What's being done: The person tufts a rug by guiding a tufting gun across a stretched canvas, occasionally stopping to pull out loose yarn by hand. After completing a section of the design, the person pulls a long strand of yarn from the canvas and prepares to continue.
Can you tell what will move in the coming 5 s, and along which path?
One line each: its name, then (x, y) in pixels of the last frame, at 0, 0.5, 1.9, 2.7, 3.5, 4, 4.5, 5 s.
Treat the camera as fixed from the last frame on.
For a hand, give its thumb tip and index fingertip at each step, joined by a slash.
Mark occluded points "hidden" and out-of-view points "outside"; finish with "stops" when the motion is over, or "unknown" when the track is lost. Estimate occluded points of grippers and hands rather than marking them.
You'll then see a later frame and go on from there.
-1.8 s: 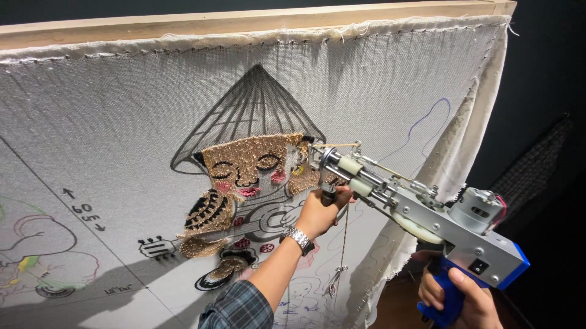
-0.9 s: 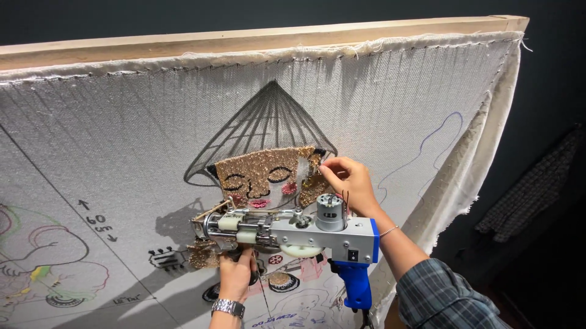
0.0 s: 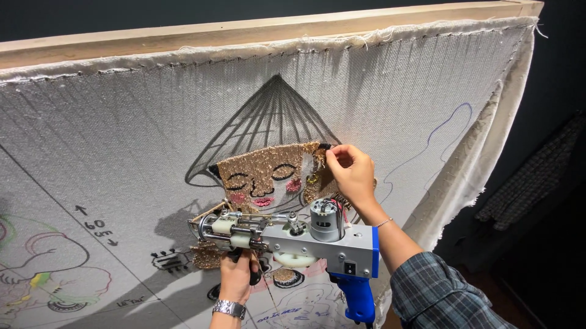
silver and blue tufting gun: (298, 243) (296, 245) (295, 250) (262, 270) (222, 296) (276, 283) (384, 263) (356, 254)
left hand: (251, 247)/(252, 252) (247, 252)/(250, 259) (247, 258)/(248, 258) (220, 278)/(220, 282) (177, 306)/(179, 310) (227, 282)/(224, 283) (319, 249)/(313, 239) (293, 246)/(296, 243)
right hand: (328, 154)/(330, 154) (331, 149)/(332, 153) (333, 191)/(335, 190) (345, 293)/(322, 274) (263, 324)/(270, 323) (304, 318)/(299, 315) (424, 313)/(400, 295) (395, 307)/(380, 288)

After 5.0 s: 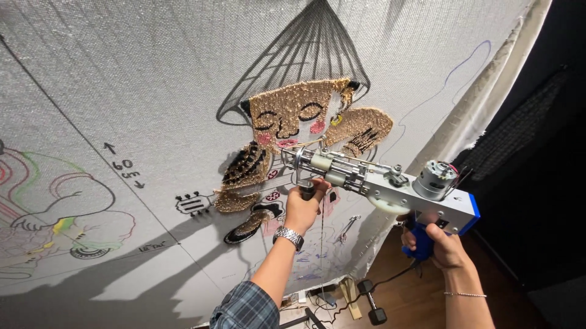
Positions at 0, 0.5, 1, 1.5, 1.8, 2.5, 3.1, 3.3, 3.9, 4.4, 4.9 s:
silver and blue tufting gun: (389, 189) (357, 182) (338, 177) (324, 177) (327, 185) (331, 192) (324, 192) (322, 194) (330, 199) (325, 223) (323, 237)
left hand: (325, 185)/(326, 184) (303, 185)/(305, 186) (288, 184)/(290, 182) (289, 191)/(290, 191) (295, 200)/(296, 198) (301, 207)/(302, 204) (295, 207)/(297, 206) (294, 208)/(296, 206) (303, 214)/(304, 211) (295, 237)/(297, 232) (297, 254)/(302, 251)
right hand: (433, 228)/(409, 217) (402, 213)/(376, 209) (384, 200)/(367, 200) (366, 189)/(356, 191) (363, 194)/(355, 194) (364, 198)/(352, 198) (359, 200)/(346, 196) (359, 206)/(348, 202) (364, 210)/(356, 206) (391, 216)/(349, 217) (347, 244)/(335, 240)

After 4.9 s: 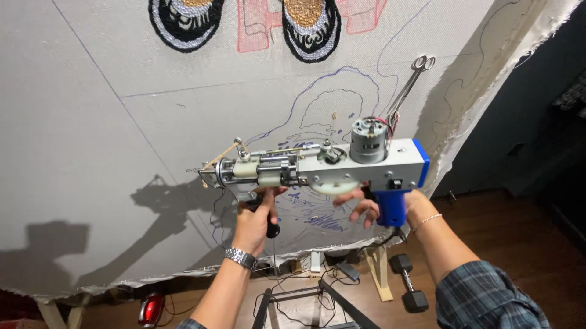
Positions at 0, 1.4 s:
silver and blue tufting gun: (319, 170) (332, 225)
left hand: (272, 189)/(283, 189) (271, 238)/(276, 228)
right hand: (358, 188)/(342, 188) (398, 308)/(382, 263)

